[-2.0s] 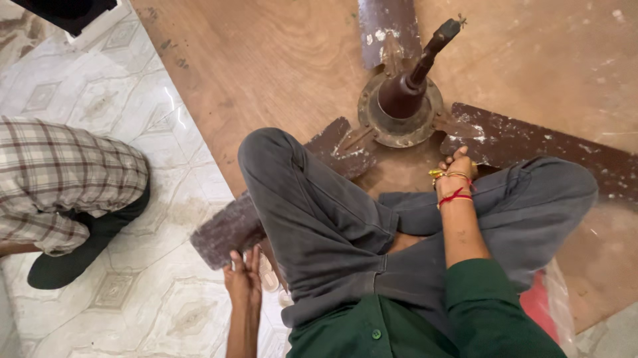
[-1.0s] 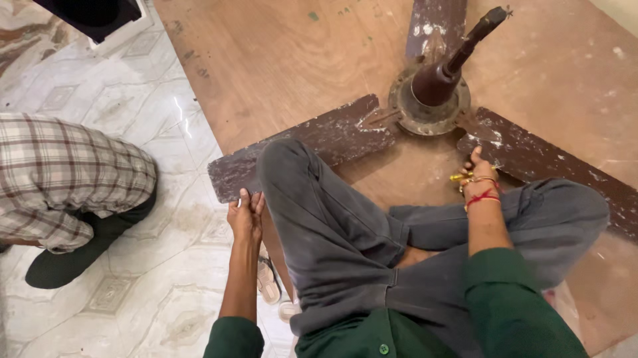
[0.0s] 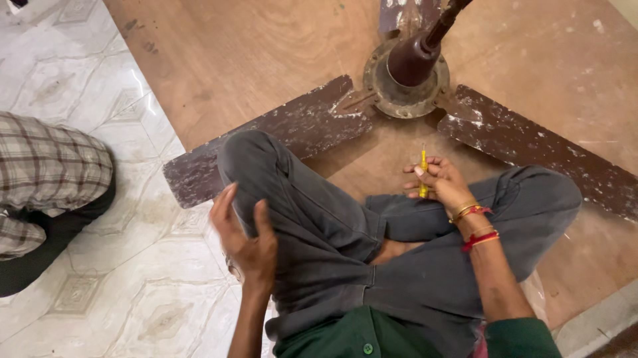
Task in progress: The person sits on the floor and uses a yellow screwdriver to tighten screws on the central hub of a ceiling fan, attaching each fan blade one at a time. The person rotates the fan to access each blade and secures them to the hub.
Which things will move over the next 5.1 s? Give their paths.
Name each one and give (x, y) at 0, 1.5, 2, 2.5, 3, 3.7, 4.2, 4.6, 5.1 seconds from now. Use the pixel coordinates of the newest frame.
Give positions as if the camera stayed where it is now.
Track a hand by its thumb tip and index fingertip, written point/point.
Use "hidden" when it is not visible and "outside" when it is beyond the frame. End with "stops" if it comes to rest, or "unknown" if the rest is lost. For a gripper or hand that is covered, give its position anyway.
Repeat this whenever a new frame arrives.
yellow screwdriver: (424, 171) (410, 148) (449, 134) (442, 137) (442, 141) (374, 146) (410, 116) (402, 151) (400, 146)
left hand: (261, 202)/(233, 189) (380, 152)/(381, 146) (376, 153)/(377, 139) (376, 153)/(377, 141) (377, 154)/(378, 142) (379, 163)/(377, 160) (378, 159)/(377, 159) (380, 156)/(376, 139) (388, 165)/(381, 159)
right hand: (420, 168)/(423, 160) (420, 153)/(415, 145) (451, 142)/(442, 143) (448, 145)/(435, 144) (435, 151)/(428, 149) (383, 157)/(379, 153) (417, 134)/(411, 130) (403, 148)/(401, 143) (407, 141)/(409, 123)

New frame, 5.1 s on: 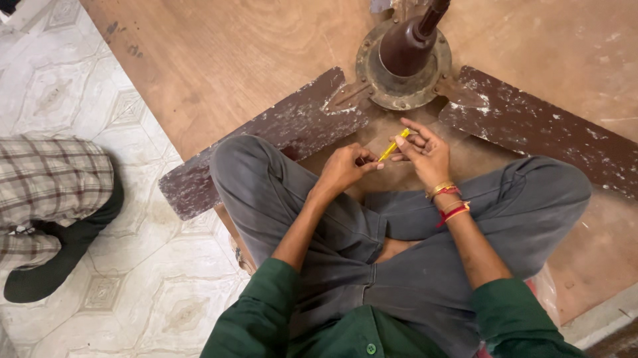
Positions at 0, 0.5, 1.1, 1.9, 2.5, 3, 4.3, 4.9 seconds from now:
yellow screwdriver: (394, 146) (389, 136) (393, 133) (390, 133) (389, 133) (390, 141) (436, 110) (424, 134)
left hand: (381, 167)/(375, 160) (369, 144)/(372, 142) (360, 131)/(363, 132) (357, 129)/(360, 131) (357, 129)/(360, 129) (369, 154)/(369, 149) (364, 137)/(360, 129) (364, 144)/(364, 135)
right hand: (400, 140)/(402, 120) (409, 132)/(406, 124) (418, 124)/(411, 140) (413, 128)/(408, 139) (413, 127)/(406, 140) (405, 141)/(405, 126) (449, 115)/(457, 99) (440, 118)/(443, 112)

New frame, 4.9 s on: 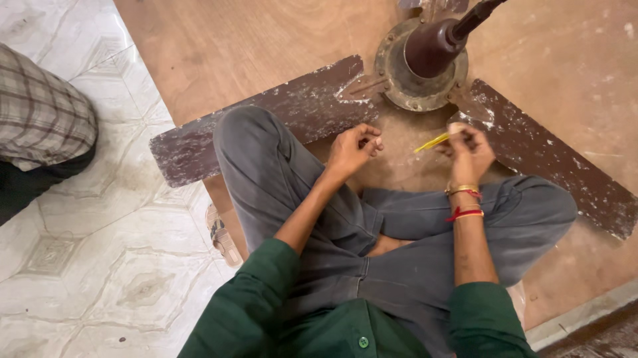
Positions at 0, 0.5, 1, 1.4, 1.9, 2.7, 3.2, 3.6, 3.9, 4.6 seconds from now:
yellow screwdriver: (435, 142) (425, 148) (458, 126) (477, 93) (474, 88) (465, 88) stops
right hand: (454, 130)/(457, 124) (447, 130)/(444, 130) (472, 122)/(483, 113) (498, 85)/(511, 84) (490, 76)/(507, 86) (478, 76)/(490, 80) (482, 76)/(492, 76) (484, 77)/(494, 77) (480, 76)/(489, 76) (469, 81)/(492, 78)

